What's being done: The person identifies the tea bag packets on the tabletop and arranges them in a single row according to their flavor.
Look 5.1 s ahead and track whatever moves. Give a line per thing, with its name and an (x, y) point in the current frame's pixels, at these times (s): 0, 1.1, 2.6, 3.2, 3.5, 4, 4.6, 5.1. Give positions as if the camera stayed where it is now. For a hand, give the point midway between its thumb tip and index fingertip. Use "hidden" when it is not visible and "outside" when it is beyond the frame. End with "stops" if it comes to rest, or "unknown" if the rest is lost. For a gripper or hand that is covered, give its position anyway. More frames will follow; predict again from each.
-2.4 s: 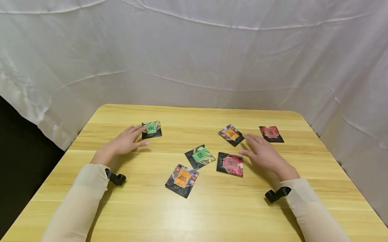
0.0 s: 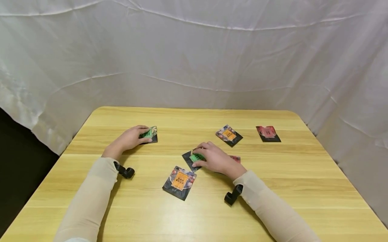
green tea packet: (148, 134) (145, 150) (142, 154) stops
green tea packet: (196, 159) (197, 159) (197, 157) (196, 156) (195, 156) (191, 155) (186, 154) (180, 153)
left hand: (152, 134) (150, 150) (145, 153) stops
right hand: (193, 158) (194, 158) (195, 158) (195, 157) (194, 156) (190, 156) (184, 155) (179, 154)

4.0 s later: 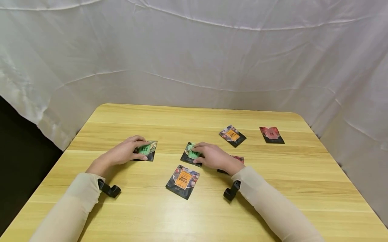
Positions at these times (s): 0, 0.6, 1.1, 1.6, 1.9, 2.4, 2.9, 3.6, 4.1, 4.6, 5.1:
green tea packet: (194, 154) (189, 153) (184, 151) (178, 151) (173, 152) (169, 151) stops
right hand: (193, 155) (187, 154) (182, 153) (177, 153) (172, 154) (167, 154) (164, 154) stops

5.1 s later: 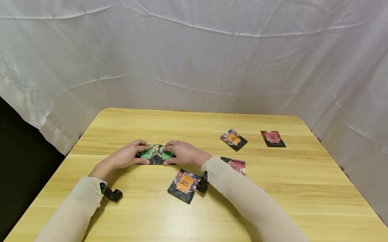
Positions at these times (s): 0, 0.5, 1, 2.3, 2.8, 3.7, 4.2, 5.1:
orange tea packet: (185, 186) (185, 186) (185, 186) (184, 186) (184, 186) (185, 185) (186, 182) (192, 176)
right hand: (164, 156) (165, 154) (172, 153) (180, 186) (180, 190) (185, 192) (187, 187) (191, 184)

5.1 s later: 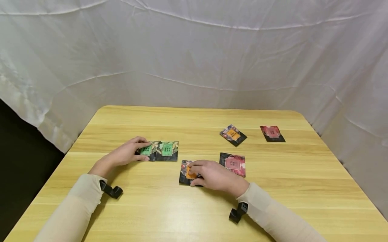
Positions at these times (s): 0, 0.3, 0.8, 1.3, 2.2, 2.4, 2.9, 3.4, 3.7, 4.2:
orange tea packet: (192, 173) (193, 169) (193, 162) (192, 154) stops
right hand: (191, 180) (190, 172) (190, 165) (190, 157) (189, 154) (189, 154) (192, 150) (205, 145) (217, 139) (229, 135)

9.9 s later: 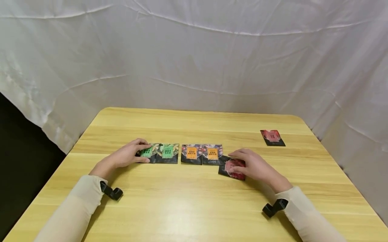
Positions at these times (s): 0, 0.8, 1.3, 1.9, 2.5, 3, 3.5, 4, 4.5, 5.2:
red tea packet: (232, 168) (238, 165) (243, 163) (244, 162) (246, 160) (245, 158) (245, 155) (241, 153) (238, 153) (237, 155)
right hand: (230, 163) (235, 164) (243, 161) (240, 159) (244, 157) (241, 156) (238, 154) (234, 153) (231, 153) (230, 155)

